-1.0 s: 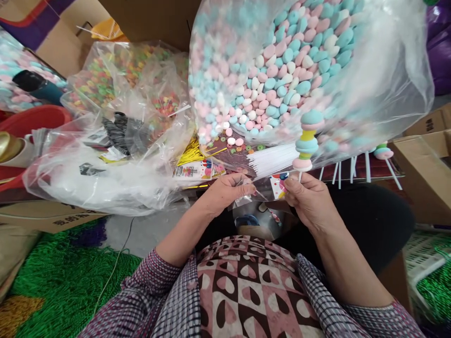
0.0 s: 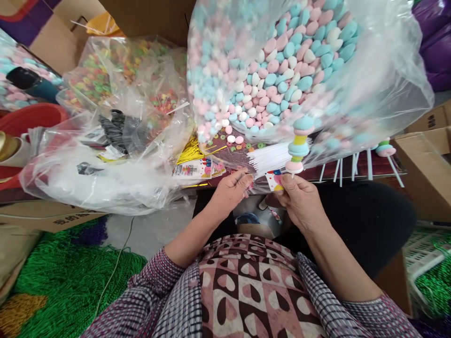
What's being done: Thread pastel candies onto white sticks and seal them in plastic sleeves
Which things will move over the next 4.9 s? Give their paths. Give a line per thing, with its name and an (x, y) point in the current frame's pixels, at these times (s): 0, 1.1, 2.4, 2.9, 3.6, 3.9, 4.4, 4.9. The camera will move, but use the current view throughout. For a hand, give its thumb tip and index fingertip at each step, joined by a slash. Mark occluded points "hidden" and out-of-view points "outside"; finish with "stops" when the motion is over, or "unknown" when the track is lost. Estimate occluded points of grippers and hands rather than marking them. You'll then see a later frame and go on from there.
pastel candy skewer on a white stick: (298, 152) (299, 152) (285, 154) (275, 155) (306, 153) (303, 150) (284, 160) (289, 156)
clear printed plastic sleeve: (259, 182) (266, 189) (267, 187) (267, 182) (266, 189) (259, 185) (258, 182) (263, 183)
left hand: (254, 174)/(247, 187) (262, 180)/(254, 191) (271, 190)/(263, 190) (266, 181)/(260, 194) (266, 185)/(263, 189) (262, 182)/(252, 191) (256, 178)/(253, 191) (256, 177)/(255, 191)
right hand: (281, 174)/(280, 185) (276, 179)/(276, 176) (268, 184)/(268, 167) (266, 186)/(266, 168) (276, 178)/(275, 168) (288, 173)/(278, 176) (271, 184)/(269, 184) (273, 183)/(269, 178)

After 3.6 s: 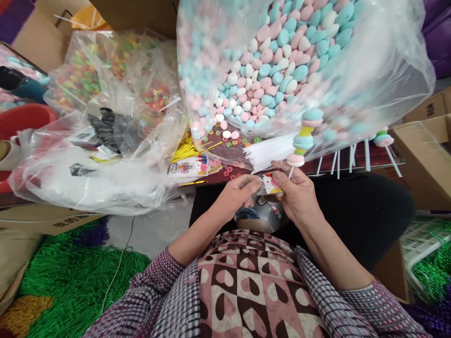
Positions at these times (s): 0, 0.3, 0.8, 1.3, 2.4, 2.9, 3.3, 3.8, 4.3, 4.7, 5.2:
pastel candy skewer on a white stick: (302, 146) (298, 142) (280, 154) (284, 150) (311, 145) (300, 147) (330, 149) (307, 179) (323, 178) (309, 184) (313, 184)
clear printed plastic sleeve: (261, 184) (253, 179) (253, 176) (256, 177) (260, 180) (257, 177) (239, 169) (238, 165) (238, 170) (241, 171) (247, 172)
left hand: (262, 180)/(259, 184) (258, 177)/(249, 187) (252, 173)/(250, 186) (251, 173)/(251, 186) (254, 178)/(247, 184) (241, 166)/(239, 179) (223, 159)/(229, 177) (223, 154)/(224, 177) (221, 157)/(223, 171) (225, 157)/(223, 174) (232, 157)/(228, 173)
right hand: (272, 172)/(272, 163) (284, 167)/(275, 170) (267, 179)/(265, 179) (270, 178)/(266, 173) (282, 169)/(287, 186) (281, 174)/(284, 190) (328, 178)/(324, 196) (326, 202)/(330, 221) (346, 204)/(337, 212) (338, 205)/(329, 204) (348, 202)/(338, 193)

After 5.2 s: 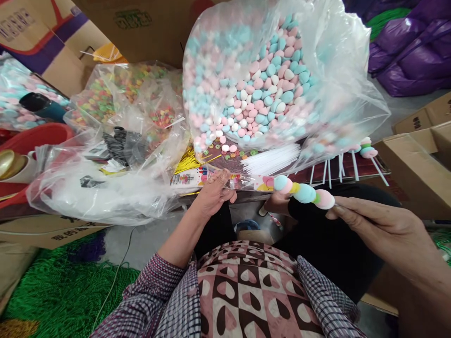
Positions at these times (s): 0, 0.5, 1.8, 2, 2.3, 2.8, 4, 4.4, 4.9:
pastel candy skewer on a white stick: (306, 193) (278, 168) (278, 165) (278, 165) (319, 165) (298, 185) (298, 191) (299, 195) (292, 200)
clear printed plastic sleeve: (245, 182) (255, 188) (250, 191) (250, 191) (232, 179) (239, 176) (243, 183) (246, 186) (246, 190)
left hand: (230, 169)/(227, 184) (242, 175)/(240, 186) unknown
right hand: (338, 209)/(329, 201) (292, 193)/(283, 187) unknown

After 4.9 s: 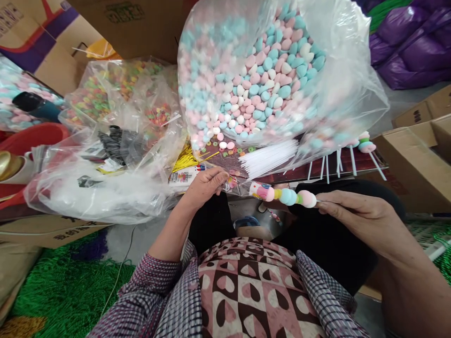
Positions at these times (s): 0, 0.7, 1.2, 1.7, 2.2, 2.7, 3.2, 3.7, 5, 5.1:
pastel candy skewer on a white stick: (289, 196) (276, 197) (267, 201) (270, 182) (261, 181) (264, 174) (253, 177) (255, 174) (250, 171) (249, 174)
clear printed plastic sleeve: (243, 187) (246, 188) (242, 189) (243, 165) (235, 162) (246, 148) (235, 152) (237, 151) (233, 152) (233, 153)
left hand: (228, 173)/(226, 184) (230, 174)/(227, 186) (237, 175)/(234, 186) (212, 144)/(236, 150) (202, 151)/(239, 144) (229, 191)/(247, 139) (239, 143)/(248, 149) (261, 157)/(264, 166) (258, 167)/(264, 168) (242, 160)/(251, 156)
right hand: (317, 205)/(311, 201) (306, 206)/(300, 213) (292, 210)/(288, 214) (288, 198)/(284, 205) (278, 193)/(271, 204) (277, 188)/(269, 199) (269, 195)/(263, 198) (268, 192)/(260, 195) (269, 196)/(260, 197) (269, 197)/(259, 198)

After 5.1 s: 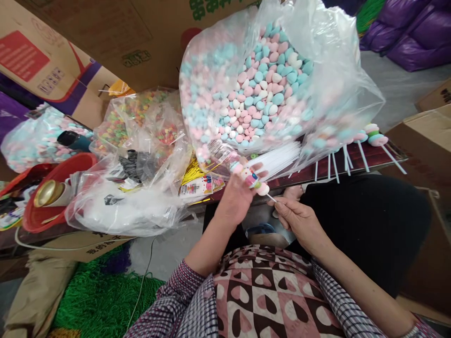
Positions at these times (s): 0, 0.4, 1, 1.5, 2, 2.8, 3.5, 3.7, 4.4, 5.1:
pastel candy skewer on a white stick: (253, 180) (247, 187) (252, 185) (247, 187) (252, 186) (257, 176) (265, 177) (267, 175) (265, 172) (268, 177)
clear printed plastic sleeve: (233, 162) (233, 176) (238, 176) (235, 178) (239, 175) (249, 164) (266, 165) (269, 164) (266, 161) (271, 167)
left hand: (242, 169)/(252, 164) (245, 168)/(251, 176) (253, 172)/(263, 178) (240, 168)/(247, 171) (252, 173)/(260, 178) (274, 189)/(272, 178) (268, 195)/(267, 193) (268, 191)/(269, 192) (265, 185)/(266, 192) (271, 187)/(273, 190)
right hand: (275, 202)/(267, 204) (271, 205)/(266, 213) (277, 200)/(272, 205) (274, 200)/(269, 209) (275, 199)/(271, 207) (272, 205)/(265, 200) (273, 187)/(269, 183) (275, 187)/(271, 185) (277, 187)/(273, 181) (275, 188)/(270, 186)

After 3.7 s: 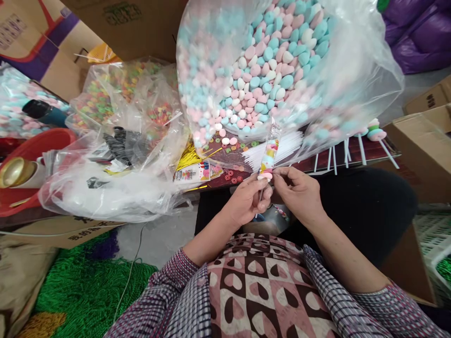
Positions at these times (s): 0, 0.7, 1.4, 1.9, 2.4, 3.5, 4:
clear printed plastic sleeve: (271, 151) (268, 148) (271, 155) (275, 160) (271, 158) (271, 159) (268, 160)
right hand: (275, 175)/(270, 174) (277, 176)/(273, 170) (273, 176)/(269, 176) (275, 180)/(272, 183) (275, 178)/(271, 175) (278, 182)/(275, 182) (274, 181)/(270, 177)

